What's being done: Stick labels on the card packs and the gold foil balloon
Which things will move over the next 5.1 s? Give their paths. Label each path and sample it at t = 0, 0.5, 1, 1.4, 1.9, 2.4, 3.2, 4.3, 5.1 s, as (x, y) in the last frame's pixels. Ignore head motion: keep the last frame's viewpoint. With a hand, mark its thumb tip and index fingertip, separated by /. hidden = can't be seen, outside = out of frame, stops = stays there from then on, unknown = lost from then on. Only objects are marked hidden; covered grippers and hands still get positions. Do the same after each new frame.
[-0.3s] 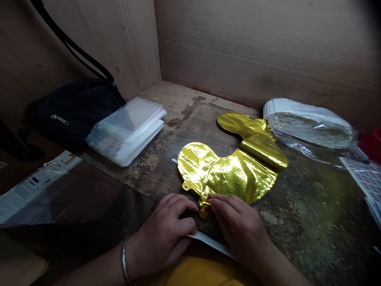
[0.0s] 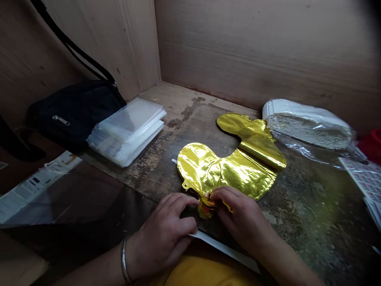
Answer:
gold foil balloon: (232, 170) (232, 166) (229, 168) (235, 147) (255, 136) stops
sheet of CE labels: (224, 249) (229, 253) (218, 246) (219, 241) (220, 235) (242, 253) (227, 249) (216, 250) (217, 247)
left hand: (187, 234)/(194, 234) (191, 235)/(197, 239) (203, 235)/(202, 238) (201, 224)/(206, 225) (203, 232)/(206, 236) (222, 240)/(220, 230) (221, 229)/(224, 236) (216, 225)/(217, 238) (217, 222)/(218, 236)
right hand: (219, 203)/(210, 201) (212, 185)/(229, 199) (216, 202)/(210, 183) (250, 140)/(248, 147) (272, 151)/(260, 149) (253, 237)/(256, 248) (230, 234)/(225, 228) (231, 242)/(221, 234) (230, 232)/(219, 228)

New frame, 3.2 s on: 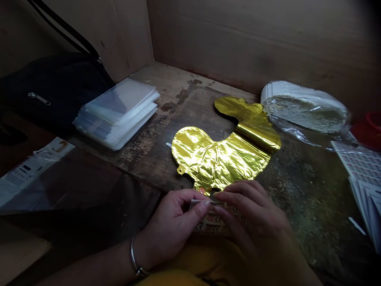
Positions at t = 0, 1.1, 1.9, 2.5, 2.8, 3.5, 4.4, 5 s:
sheet of CE labels: (217, 220) (207, 222) (208, 220) (210, 216) (215, 219) (214, 215) (209, 213) (209, 211)
small clear CE sticker: hidden hidden (208, 199) (214, 206) (211, 203) (211, 203) (207, 177) (202, 177)
left hand: (212, 203)/(215, 210) (207, 200)/(208, 212) (208, 197)/(209, 211) (201, 200)/(211, 193) (211, 214)/(215, 210) (206, 203)/(210, 204) (191, 199)/(191, 201) (189, 198)/(190, 200)
right hand: (221, 207)/(216, 202) (221, 215)/(212, 208) (221, 207)/(210, 202) (223, 208)/(221, 211) (219, 205)/(221, 207) (218, 204)/(217, 203) (210, 174)/(213, 180) (204, 173)/(210, 182)

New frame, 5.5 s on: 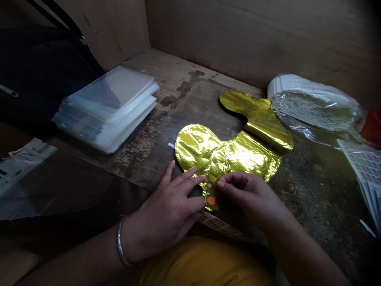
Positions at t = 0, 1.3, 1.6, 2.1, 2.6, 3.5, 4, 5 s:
gold foil balloon: (234, 156) (234, 156) (234, 156) (235, 157) (233, 155) (262, 113) stops
sheet of CE labels: (222, 227) (214, 227) (214, 230) (219, 232) (242, 242) (218, 220) (243, 225) (223, 250)
left hand: (198, 209)/(200, 211) (194, 215)/(196, 216) (192, 219)/(193, 222) (195, 223)/(195, 226) (209, 224)/(206, 228) (206, 213)/(212, 217) (223, 204)/(208, 208) (231, 245)/(229, 237)
right hand: (214, 182)/(220, 191) (223, 210)/(207, 198) (221, 205)/(210, 194) (219, 198)/(211, 194) (226, 169)/(231, 186) (297, 80)/(297, 86) (275, 212)/(261, 194) (244, 230)/(235, 224)

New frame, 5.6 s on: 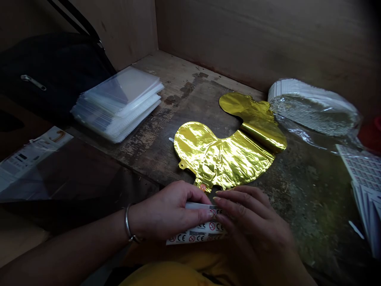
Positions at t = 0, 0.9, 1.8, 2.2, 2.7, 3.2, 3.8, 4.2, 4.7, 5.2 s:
small clear CE sticker: hidden hidden hidden hidden hidden (211, 208) (214, 210) (220, 209) (209, 207) (216, 208)
left hand: (216, 213)/(214, 219) (215, 218)/(211, 221) (213, 225)/(212, 220) (213, 225)/(211, 221) (214, 223)/(210, 219) (214, 225)/(211, 220) (209, 223)/(217, 198) (215, 226)/(221, 217) (213, 216)/(217, 221) (210, 210)/(214, 214)
right hand: (224, 214)/(215, 201) (223, 218)/(213, 209) (225, 216)/(217, 220) (218, 213)/(210, 206) (221, 216)/(214, 218) (220, 213)/(212, 211) (223, 215)/(217, 220) (228, 208)/(227, 213) (220, 209)/(214, 208) (226, 210)/(224, 209)

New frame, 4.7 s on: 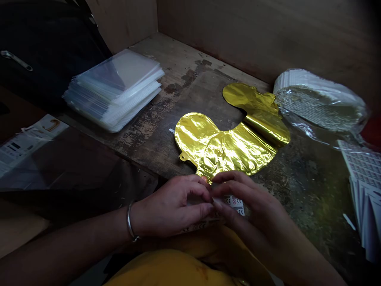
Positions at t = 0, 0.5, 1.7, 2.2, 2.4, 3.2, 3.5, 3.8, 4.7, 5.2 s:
sheet of CE labels: (214, 216) (210, 215) (209, 198) (208, 198) (207, 198) (206, 197) (205, 197) (206, 197) (203, 210) (206, 206)
small clear CE sticker: (211, 199) (218, 200) (207, 166) (205, 166) (204, 166) (204, 168) (204, 168) (204, 169) hidden hidden
left hand: (215, 208)/(218, 213) (211, 202)/(216, 206) (192, 187)/(190, 190) (191, 186)/(190, 188) (191, 187)/(189, 190) (190, 186)/(187, 190) (192, 188)/(193, 189) (194, 189)/(200, 187) (185, 196)/(182, 200) (187, 194)/(183, 197)
right hand: (222, 201)/(217, 200) (228, 202)/(226, 201) (211, 162)/(213, 171) (209, 163)/(211, 172) (206, 163)/(209, 172) (205, 165)/(208, 175) (205, 165)/(208, 175) (210, 167)/(223, 170) (205, 181)/(202, 175) (212, 177)/(202, 168)

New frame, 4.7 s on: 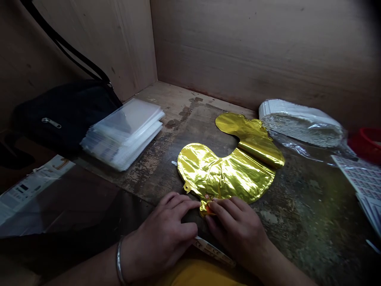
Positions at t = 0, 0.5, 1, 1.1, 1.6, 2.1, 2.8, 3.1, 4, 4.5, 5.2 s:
gold foil balloon: (232, 172) (231, 172) (232, 170) (231, 170) (228, 171) (252, 133) (254, 136) stops
sheet of CE labels: (213, 251) (215, 246) (221, 242) (223, 244) (223, 245) (223, 244) (224, 244) (234, 243) (208, 257) (206, 259) (204, 262)
left hand: (193, 235)/(190, 239) (195, 232)/(191, 236) (196, 230)/(194, 234) (200, 230)/(196, 235) (207, 233)/(201, 231) (204, 221)/(206, 218) (218, 227)/(214, 231) (222, 234)/(222, 217) (225, 251)/(217, 249) stops
right hand: (211, 214)/(207, 208) (217, 209)/(206, 201) (214, 196)/(222, 207) (216, 186)/(225, 203) (225, 188)/(223, 188) (262, 126)/(262, 130) (241, 225)/(238, 220) (239, 231)/(239, 228) (242, 237)/(235, 225) (239, 243)/(229, 232) (239, 248)/(226, 237)

